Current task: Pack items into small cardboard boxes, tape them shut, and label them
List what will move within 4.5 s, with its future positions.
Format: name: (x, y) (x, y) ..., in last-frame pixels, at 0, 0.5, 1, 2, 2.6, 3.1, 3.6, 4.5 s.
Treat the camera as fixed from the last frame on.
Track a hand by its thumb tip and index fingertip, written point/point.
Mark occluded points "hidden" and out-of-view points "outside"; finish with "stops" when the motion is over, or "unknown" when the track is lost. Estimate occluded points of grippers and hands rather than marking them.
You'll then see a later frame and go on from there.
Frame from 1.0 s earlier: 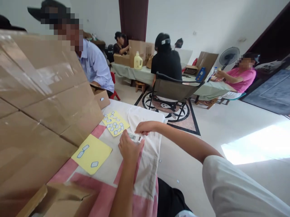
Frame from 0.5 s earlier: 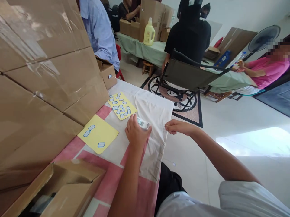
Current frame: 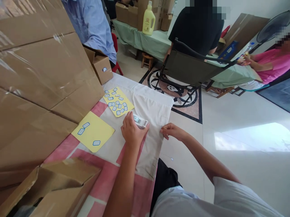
strip of clear tape: (155, 128) (156, 130) (155, 130) (156, 130) (156, 130) (157, 131) (155, 131) (159, 132)
left hand: (147, 124)/(132, 113) (148, 125)/(134, 114) (149, 127)/(140, 117) (147, 124)/(146, 119) stops
right hand: (160, 132)/(170, 135) (159, 134)/(168, 133) (157, 133)/(163, 135) (160, 134)/(168, 137) (159, 135)/(167, 137) (160, 136)/(169, 138) (158, 135)/(166, 137) (163, 136)/(174, 136)

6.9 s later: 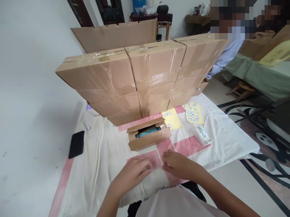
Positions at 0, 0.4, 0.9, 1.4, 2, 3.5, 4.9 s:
strip of clear tape: (157, 166) (151, 157) (140, 151) (140, 141) hidden (148, 147) (149, 139)
left hand: (149, 168)/(152, 173) (141, 156)/(140, 163) (134, 153)/(133, 159) (134, 143)/(136, 141) (150, 136)/(147, 136) (138, 137)/(139, 146) (149, 130)/(147, 132)
right hand: (164, 166)/(167, 168) (156, 157)/(158, 160) (171, 127)/(171, 118) (148, 134)/(146, 125) (149, 133)/(147, 125) (152, 154)/(149, 155) (149, 145)/(147, 147)

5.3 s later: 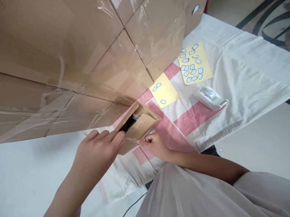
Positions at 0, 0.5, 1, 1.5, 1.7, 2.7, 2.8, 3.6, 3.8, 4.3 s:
small oblong cardboard box: (137, 127) (135, 127) (132, 123) (129, 127) (129, 129) (132, 128) (132, 128) (131, 128) (129, 129) (125, 131)
strip of clear tape: (131, 140) (130, 139) (126, 140) (123, 142) (122, 143) (126, 132) (126, 133) (125, 129) (122, 130) (119, 131)
left hand: (121, 138)/(119, 141) (123, 136)/(122, 137) (119, 139)/(118, 139) (109, 141)/(109, 151) (107, 143)/(109, 152) (119, 125)/(119, 126) (121, 125)/(120, 126) (119, 117)/(121, 116) (115, 118)/(118, 116) (108, 121)/(114, 119)
right hand: (137, 141)/(153, 145) (134, 147)/(132, 124) (138, 132)/(129, 126) (134, 136)/(129, 123) (133, 130)/(126, 119) (136, 130)/(130, 120) (136, 131)/(130, 120) (137, 129)/(130, 121) (133, 127)/(129, 122) (118, 125)/(120, 128)

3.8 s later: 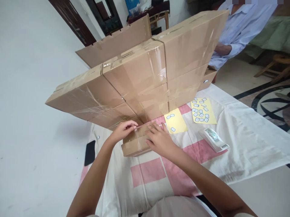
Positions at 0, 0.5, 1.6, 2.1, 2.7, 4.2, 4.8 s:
strip of clear tape: (138, 138) (136, 138) (137, 141) (135, 140) (132, 143) (131, 156) (134, 148)
left hand: (137, 127)/(138, 126) (132, 127)/(136, 127) (134, 134)/(135, 135) (130, 131)/(130, 132) (129, 146)/(130, 145) (123, 165)/(125, 168) (131, 151)/(134, 147)
right hand: (147, 138)/(145, 134) (136, 133)/(136, 136) (139, 136)/(140, 139) (140, 137)/(139, 139) (135, 140)/(136, 142) (133, 149)/(136, 154) (136, 146)/(139, 152)

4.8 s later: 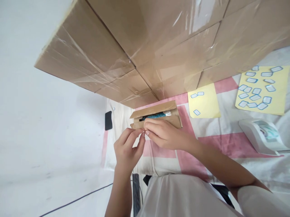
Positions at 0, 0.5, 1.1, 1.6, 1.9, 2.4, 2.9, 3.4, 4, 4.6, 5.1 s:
strip of clear tape: (145, 132) (146, 134) (147, 135) (149, 136) (149, 137) (152, 137) (152, 138) (153, 137) (156, 135) (153, 136) (146, 133)
left hand: (141, 134)/(144, 131) (141, 136)/(143, 138) (144, 135)/(143, 136) (145, 136)/(148, 138) (146, 137)/(149, 140) (147, 137)/(146, 136) (148, 136)/(150, 136) (146, 135)/(150, 139) (144, 140)/(147, 144) (130, 139)/(130, 138) (121, 134)/(122, 136)
right hand: (147, 131)/(150, 138) (147, 131)/(152, 138) (147, 133)/(149, 139) (148, 133)/(154, 139) (148, 134)/(154, 139) (151, 131)/(158, 136) (152, 134)/(156, 138) (152, 133)/(158, 136) (153, 128)/(159, 132) (151, 134)/(151, 136) (145, 129)/(143, 125)

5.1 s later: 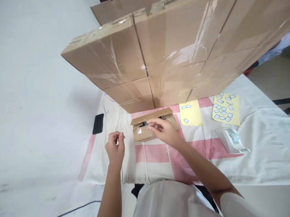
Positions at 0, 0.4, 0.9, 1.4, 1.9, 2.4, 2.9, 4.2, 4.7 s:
strip of clear tape: (149, 131) (146, 133) (144, 131) (141, 127) (143, 127) (146, 123) (149, 122) (146, 117) (150, 128)
left hand: (121, 134)/(121, 136) (118, 127)/(120, 129) (120, 111)/(122, 118) (129, 114)/(130, 117) (124, 117)/(126, 114) (144, 127)/(148, 122) (144, 127)/(149, 122) (148, 130)/(147, 116) (148, 130)/(148, 117)
right hand: (149, 128)/(146, 124) (142, 127)/(142, 122) (142, 122)/(147, 124) (140, 118)/(144, 113) (146, 117)/(145, 118) (144, 114)/(147, 116) (146, 113)/(146, 115) (146, 106)/(153, 103) (154, 123)/(158, 120)

